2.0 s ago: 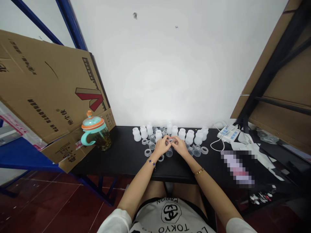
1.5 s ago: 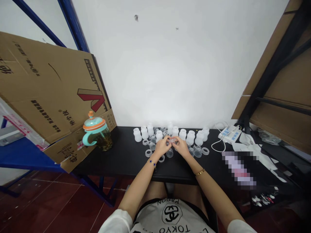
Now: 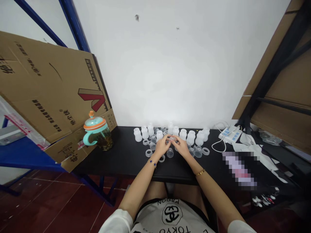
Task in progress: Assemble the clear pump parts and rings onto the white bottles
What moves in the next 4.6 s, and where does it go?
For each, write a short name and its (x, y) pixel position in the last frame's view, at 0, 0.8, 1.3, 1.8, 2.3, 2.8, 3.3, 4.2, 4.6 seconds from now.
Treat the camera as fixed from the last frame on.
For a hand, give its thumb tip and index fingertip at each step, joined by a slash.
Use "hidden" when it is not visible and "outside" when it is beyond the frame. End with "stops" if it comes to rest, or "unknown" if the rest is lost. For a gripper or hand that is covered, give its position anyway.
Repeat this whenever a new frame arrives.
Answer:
white plastic bottle: (160, 135) (160, 136) (160, 135) (160, 134) (163, 134) (167, 136) stops
left hand: (171, 141)/(171, 136) (162, 137)/(159, 129) (162, 139)/(159, 130) (164, 135)/(157, 129) (165, 134)/(160, 129) (166, 135)/(165, 131) (168, 136)/(168, 132) stops
right hand: (172, 140)/(171, 137) (174, 138)/(174, 134) (174, 138)/(174, 134) (173, 138)/(174, 134) (174, 138)/(175, 133) (179, 134)/(176, 133) stops

